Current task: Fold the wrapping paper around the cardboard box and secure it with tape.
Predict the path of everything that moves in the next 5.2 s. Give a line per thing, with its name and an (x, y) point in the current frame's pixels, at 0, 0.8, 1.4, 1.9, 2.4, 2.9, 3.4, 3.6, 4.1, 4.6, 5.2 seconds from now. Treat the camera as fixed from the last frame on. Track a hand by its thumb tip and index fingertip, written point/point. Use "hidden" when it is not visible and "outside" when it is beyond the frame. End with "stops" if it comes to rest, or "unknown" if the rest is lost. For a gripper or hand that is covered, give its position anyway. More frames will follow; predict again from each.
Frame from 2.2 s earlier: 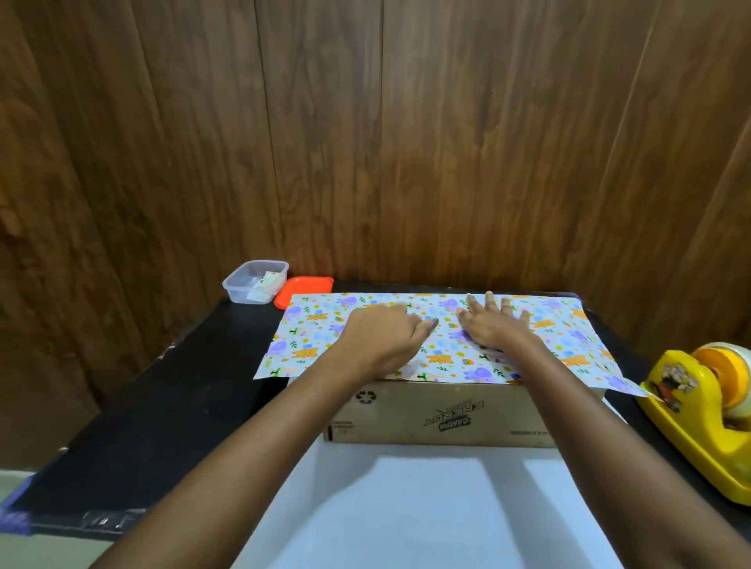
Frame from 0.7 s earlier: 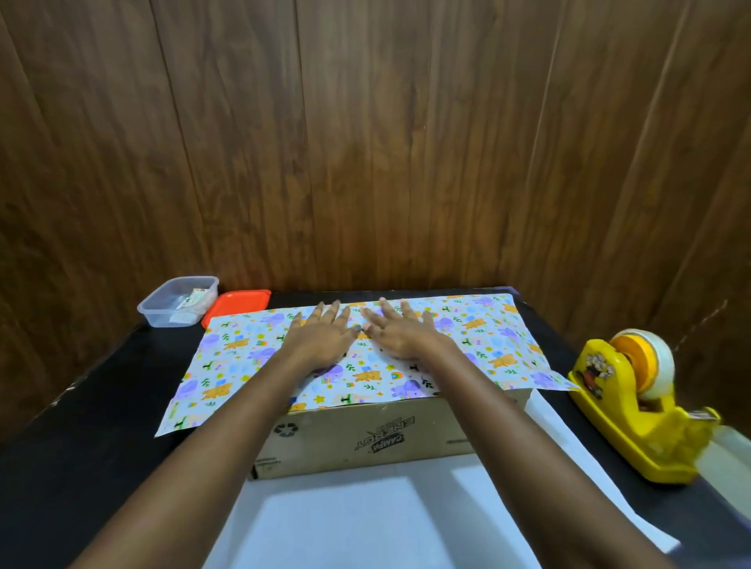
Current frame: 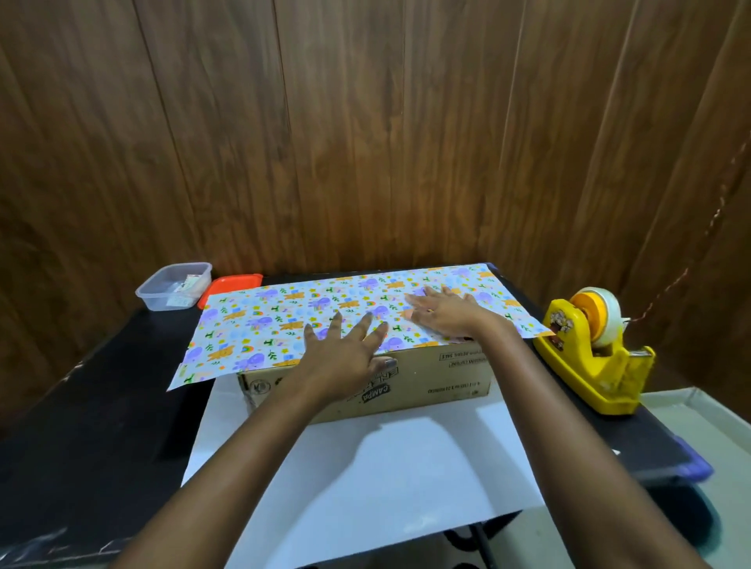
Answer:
cardboard box: (378, 385) (381, 386) (375, 378) (364, 374) (358, 376) (355, 375) (358, 371) (358, 371) (363, 369) stops
left hand: (393, 355)/(384, 318) (392, 394)/(374, 342) (381, 382)/(367, 334) (403, 380)/(400, 332) (414, 400)/(416, 331) (411, 392)/(416, 330) (406, 387)/(417, 323) (409, 375)/(409, 319) (343, 376)/(318, 337) (342, 370)/(321, 338) (365, 383)/(350, 349)
right hand: (405, 313)/(405, 293) (435, 363)/(418, 321) (450, 362)/(430, 315) (461, 357)/(438, 319) (467, 355)/(498, 300) (455, 396)/(467, 389) (451, 396)/(479, 361) (466, 376)/(471, 366) (468, 369)/(464, 368) stops

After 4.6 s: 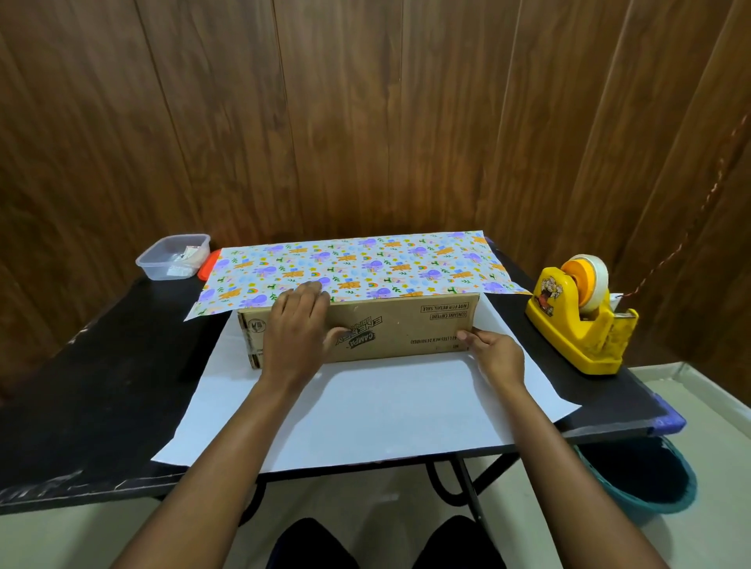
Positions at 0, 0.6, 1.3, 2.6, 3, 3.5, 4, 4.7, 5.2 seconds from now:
cardboard box: (358, 328) (360, 328) (349, 329) (341, 332) (342, 330) (339, 330) (338, 329) (337, 327) (359, 332)
patterned wrapping paper: (356, 270) (354, 270) (346, 271) (340, 272) (340, 273) (338, 273) (339, 273) (337, 274) (348, 268)
piece of clear tape: hidden hidden hidden hidden (624, 316) (626, 312) (625, 312) (625, 339) (389, 298)
left hand: (339, 332)/(318, 301) (362, 344)/(347, 311) (386, 311)/(411, 273) (394, 312)/(407, 283) (394, 311)/(407, 284) (392, 313)/(406, 282) (390, 314)/(406, 283) (369, 344)/(383, 303) (350, 330)/(373, 300)
right hand: (459, 330)/(459, 329) (460, 330)/(460, 330) (475, 326)/(475, 328) (608, 290)/(627, 290) (618, 318)/(625, 332) (622, 315)/(629, 323) (621, 312)/(625, 331) (617, 340)/(611, 349) (387, 298)/(401, 307)

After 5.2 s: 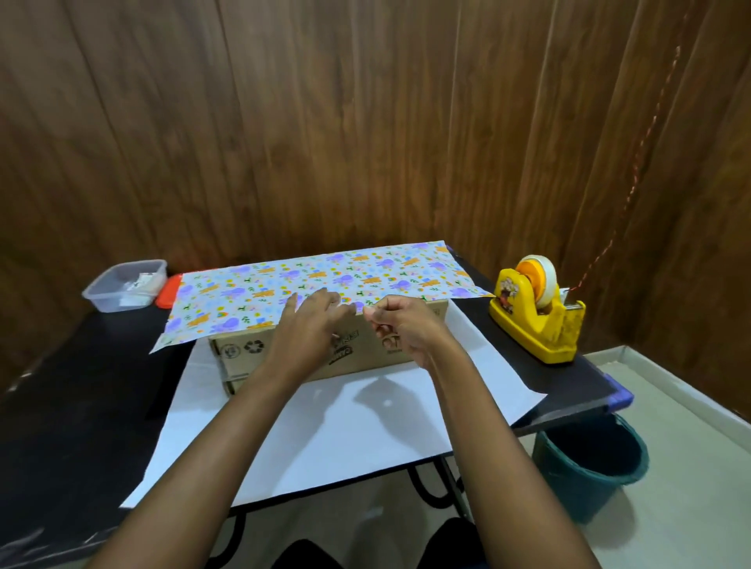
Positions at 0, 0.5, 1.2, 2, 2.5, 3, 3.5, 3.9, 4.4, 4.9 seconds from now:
cardboard box: (336, 346) (337, 347) (339, 348) (336, 350) (321, 347) stops
piece of clear tape: (365, 310) (329, 310) (329, 316) hidden hidden hidden hidden hidden hidden hidden
piece of clear tape: hidden hidden hidden hidden hidden hidden (572, 307) (573, 308) (571, 332) (423, 293)
left hand: (328, 345)/(348, 313) (328, 324)/(326, 315) (328, 326)/(319, 315) (353, 303)/(342, 302) (538, 299)/(530, 293) (541, 304)/(536, 297) (524, 302)/(521, 298) (512, 301)/(513, 296) (500, 296)/(506, 293) (402, 313)/(401, 283)
right hand: (362, 310)/(377, 318) (335, 308)/(337, 317) (337, 312)/(352, 333) (392, 317)/(396, 330) (561, 294)/(574, 309) (562, 284)/(573, 284) (565, 306)/(572, 317) (566, 311)/(566, 318) (566, 334)/(566, 343) (422, 293)/(430, 300)

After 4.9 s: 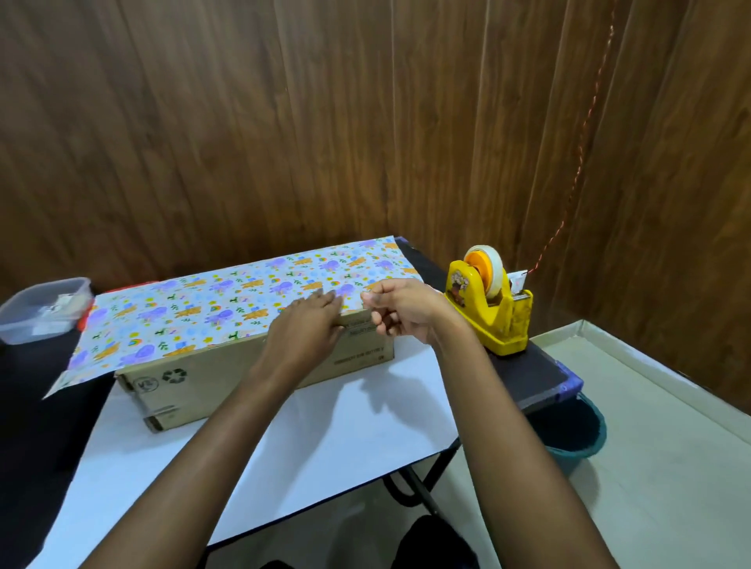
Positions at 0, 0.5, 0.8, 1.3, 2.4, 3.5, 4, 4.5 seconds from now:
piece of clear tape: (363, 297) (341, 311) (342, 311) (350, 316) hidden hidden hidden hidden
piece of clear tape: hidden hidden hidden hidden hidden (520, 298) (520, 320) (305, 332)
left hand: (344, 319)/(343, 286) (337, 318)/(340, 286) (337, 317)/(339, 284) (337, 319)/(339, 286) (432, 296)/(431, 283) (438, 304)/(441, 289) (428, 299)/(435, 286) (258, 327)/(256, 304)
right hand: (362, 297)/(369, 305) (355, 308)/(350, 309) (355, 308)/(350, 312) (349, 312)/(368, 332) (508, 276)/(519, 281) (516, 297)/(513, 311) (517, 321)/(514, 330) (304, 331)/(306, 347)

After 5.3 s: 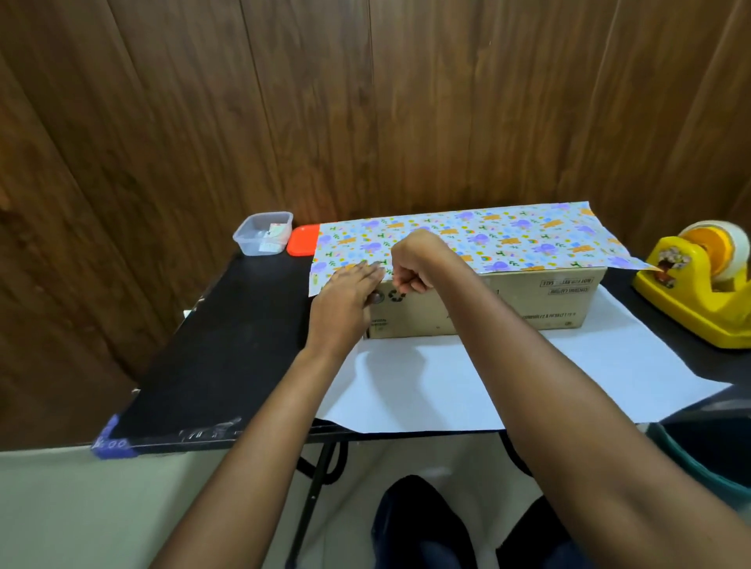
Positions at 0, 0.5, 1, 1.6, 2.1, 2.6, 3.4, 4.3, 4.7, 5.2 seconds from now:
cardboard box: (481, 305) (482, 303) (485, 301) (473, 303) (514, 262) hidden hidden hidden hidden hidden
patterned wrapping paper: (464, 243) (468, 243) (467, 241) (472, 245) (434, 280) (428, 281) (465, 290) (497, 292) (457, 286) (448, 288)
left hand: (367, 301)/(381, 274) (366, 299)/(380, 273) (369, 295)/(381, 268) (412, 214)/(401, 203) (387, 233)/(369, 253) (385, 262)/(344, 256) (411, 274)/(391, 236) (509, 306)/(502, 265) (595, 321)/(538, 269) (487, 269)/(460, 246)
right hand: (406, 275)/(401, 284) (396, 271)/(409, 295) (399, 284)/(428, 277) (473, 276)/(484, 318) (507, 243)/(502, 276) (530, 263)/(536, 266) (545, 215)/(553, 215) (560, 244)/(570, 234) (536, 220)/(518, 225) (485, 222)/(475, 220)

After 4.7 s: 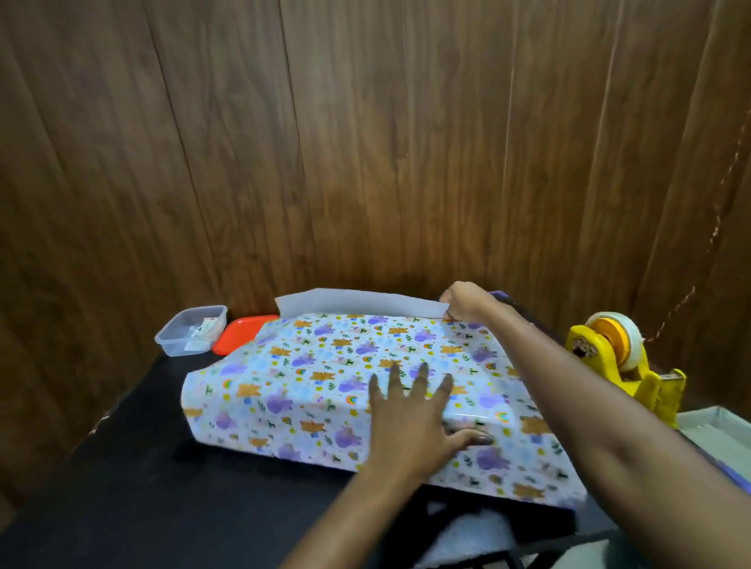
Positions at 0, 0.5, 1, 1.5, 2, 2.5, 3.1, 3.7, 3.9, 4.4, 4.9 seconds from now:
patterned wrapping paper: (375, 393) (373, 392) (385, 396) (392, 395) (366, 399) (381, 400) (374, 409) (372, 407) stops
left hand: (498, 439)/(453, 371) (404, 373)/(382, 344) (369, 328)/(342, 296) (333, 322)/(324, 317) (300, 328)/(286, 336) (287, 347)/(293, 339) (301, 334)/(309, 324) (322, 331)/(326, 323) (293, 342)/(311, 319) (321, 331)/(327, 311) (343, 344)/(332, 325)
right hand: (455, 314)/(440, 319) (410, 316)/(402, 313) (424, 303)/(412, 298) (457, 312)/(451, 306) (433, 312)/(442, 314) (464, 298)/(453, 303) (425, 316)/(393, 308) (363, 329)/(351, 326) (350, 341)/(340, 325) (352, 339)/(342, 325) (394, 330)/(413, 309)

